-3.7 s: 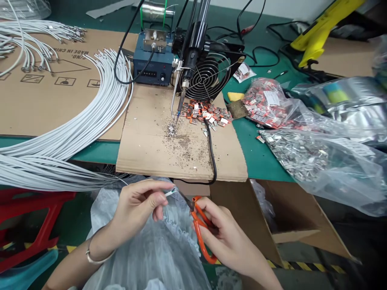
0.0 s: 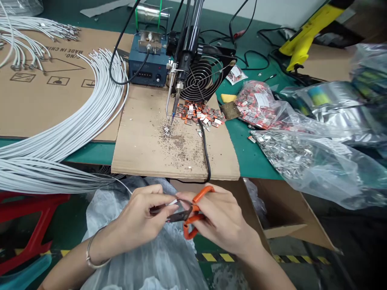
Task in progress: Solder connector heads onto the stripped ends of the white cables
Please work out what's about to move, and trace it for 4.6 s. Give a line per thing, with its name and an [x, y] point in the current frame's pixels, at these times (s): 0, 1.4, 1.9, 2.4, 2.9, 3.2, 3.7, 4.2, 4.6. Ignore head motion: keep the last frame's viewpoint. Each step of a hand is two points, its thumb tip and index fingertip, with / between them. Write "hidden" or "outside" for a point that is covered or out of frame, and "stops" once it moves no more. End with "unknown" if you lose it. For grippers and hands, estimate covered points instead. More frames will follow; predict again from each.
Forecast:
orange-handled scissors: [192, 213] [246, 152] stops
white cable: [126, 187] [118, 181] [120, 181] [117, 183] [117, 185] [116, 183] [112, 180] [138, 171] [128, 162]
left hand: [174, 203]/[172, 220] [172, 198]/[165, 200] [171, 202]/[166, 206] [165, 193]/[162, 203] [168, 198]/[161, 214] [163, 195]/[160, 204] [163, 193]/[157, 198] [146, 171]/[145, 177] [148, 142]/[138, 148]
right hand: [189, 206]/[176, 200] [211, 170]/[208, 167] [170, 195]/[175, 203] [169, 188]/[169, 182] [161, 203]/[170, 209] [185, 179]/[185, 182] [159, 186]/[163, 195] [201, 130]/[197, 131] [189, 121]/[188, 124]

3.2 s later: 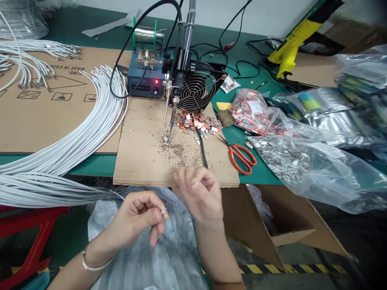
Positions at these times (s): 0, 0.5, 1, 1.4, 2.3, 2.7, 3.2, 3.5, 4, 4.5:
white cable: [120, 196] [116, 193] [141, 183] [131, 174] [136, 159] [137, 156] stops
USB connector head: hidden hidden hidden [187, 129] [175, 132] [175, 133] [175, 134] [175, 135] [175, 133] [176, 131]
left hand: [166, 208]/[163, 216] [165, 205]/[160, 211] [149, 184]/[147, 189] [149, 155]/[140, 160] [168, 140]/[169, 141] [168, 138]/[170, 139] stops
right hand: [186, 191]/[186, 194] [161, 199]/[165, 207] [200, 140]/[196, 141] [188, 130]/[187, 133] [172, 131]/[174, 135] [173, 131]/[174, 134] [170, 137]/[175, 134] [168, 140]/[173, 136] [174, 132]/[174, 134] [175, 130]/[176, 133]

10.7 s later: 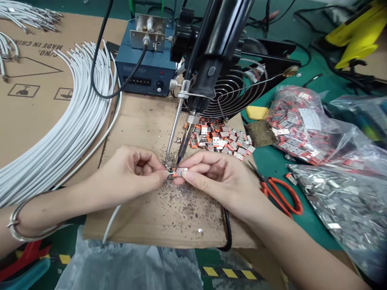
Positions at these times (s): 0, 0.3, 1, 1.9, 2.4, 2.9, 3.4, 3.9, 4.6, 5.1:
white cable: [113, 217] [112, 218] [115, 224] [115, 224] [120, 223] stops
right hand: [178, 176]/[180, 169] [176, 176]/[180, 170] [166, 181]/[176, 175] [175, 176]/[177, 172] [172, 179]/[177, 176] [175, 176]/[177, 173] [178, 179]/[179, 174] [178, 179]/[178, 174] [180, 179]/[181, 172] [176, 180]/[179, 173]

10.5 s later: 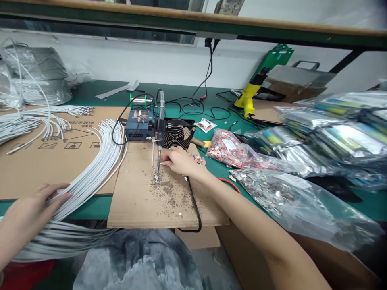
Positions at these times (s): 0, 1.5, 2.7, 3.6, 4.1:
white cable: hidden outside [38, 279] [42, 272] [47, 266]
left hand: [67, 191]/[67, 187] [142, 257]/[149, 261] [137, 247]/[142, 250] [140, 253]/[133, 283] [144, 250]/[147, 273]
right hand: [165, 162]/[166, 162] [151, 229]/[152, 233] [141, 240]/[141, 245] [143, 253]/[142, 259] [136, 248]/[143, 254]

